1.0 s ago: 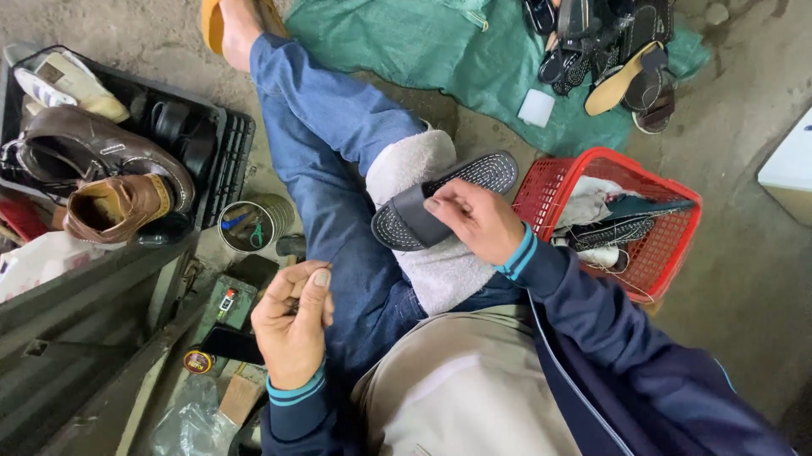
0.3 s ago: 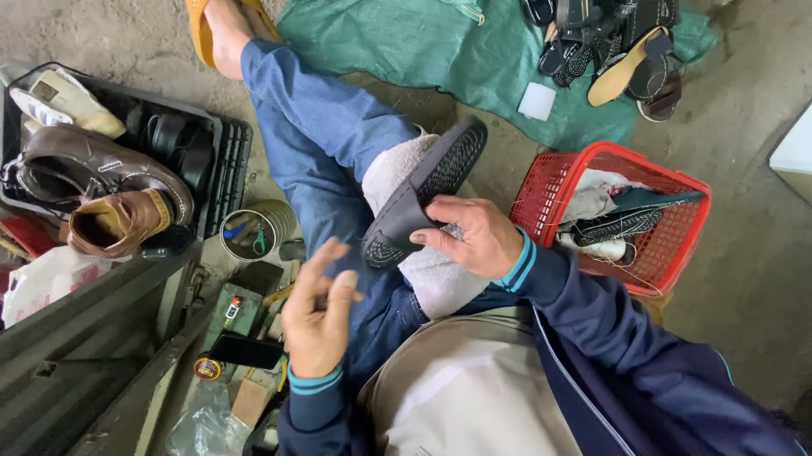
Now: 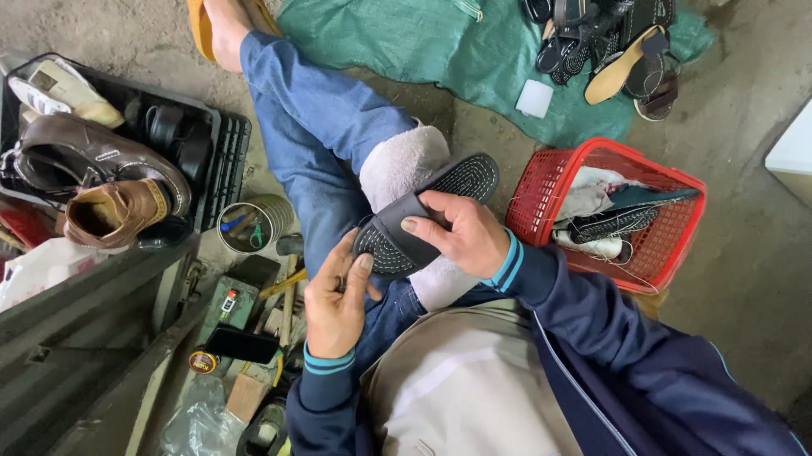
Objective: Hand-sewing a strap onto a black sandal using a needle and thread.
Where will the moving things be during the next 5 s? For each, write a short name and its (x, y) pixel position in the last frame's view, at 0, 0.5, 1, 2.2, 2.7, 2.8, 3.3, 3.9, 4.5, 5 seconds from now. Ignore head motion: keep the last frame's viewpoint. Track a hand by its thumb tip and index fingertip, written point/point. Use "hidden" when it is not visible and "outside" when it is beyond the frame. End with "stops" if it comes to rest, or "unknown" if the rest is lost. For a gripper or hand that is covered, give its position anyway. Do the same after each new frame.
black slide sandal: (425, 215) (430, 243) (526, 314) (541, 209) (530, 199) (526, 199) (527, 195) (527, 195) (523, 200) (536, 200)
thin sewing needle tool: hidden hidden hidden (255, 343) (245, 345) (244, 344) (241, 342) (244, 345) (268, 300) (293, 254)
left hand: (362, 260)/(350, 232) (354, 295)/(345, 264) (378, 335)/(374, 299) (268, 338)/(266, 341) (261, 332)/(228, 368) (262, 332)/(231, 367) (258, 335)/(226, 369) (251, 340)/(218, 371) (307, 270)/(298, 264) (305, 248)/(301, 247)
right hand: (408, 225)/(414, 225) (411, 285)/(414, 244) (482, 371)/(477, 360) (524, 204)/(513, 193) (530, 196)/(526, 189) (533, 195)/(527, 187) (534, 187)/(530, 181) (536, 187)/(530, 184) (528, 190)/(523, 189) (513, 207)/(508, 185)

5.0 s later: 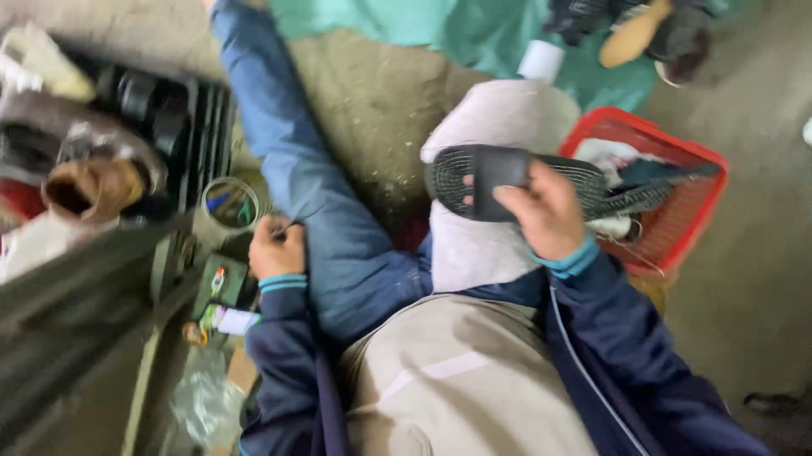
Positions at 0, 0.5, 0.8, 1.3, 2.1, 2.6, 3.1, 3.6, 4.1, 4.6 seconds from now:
black slide sandal: (514, 184) (514, 200) (523, 213) (510, 254) (443, 220) (398, 220) (296, 218) (275, 232) (282, 228) (289, 224)
black slide sandal: (634, 199) (634, 199) (634, 199) (634, 199) (634, 199) (634, 199) (634, 199) (627, 196) (679, 208) (706, 201)
left hand: (290, 227)/(287, 226) (346, 243)/(346, 240) (431, 246)/(415, 207) (409, 275)/(409, 261) (346, 248)/(353, 250) (315, 242)/(312, 216) (220, 208)/(210, 215) (257, 226)/(263, 227) unknown
right hand: (488, 191)/(486, 166) (489, 201)/(481, 188) (507, 236)/(493, 234) (480, 310)/(458, 292) (420, 230)/(404, 230) (417, 285)/(406, 260) (584, 212)/(583, 210) (594, 195)/(609, 215) (651, 230)/(654, 233) (688, 234)/(694, 215)

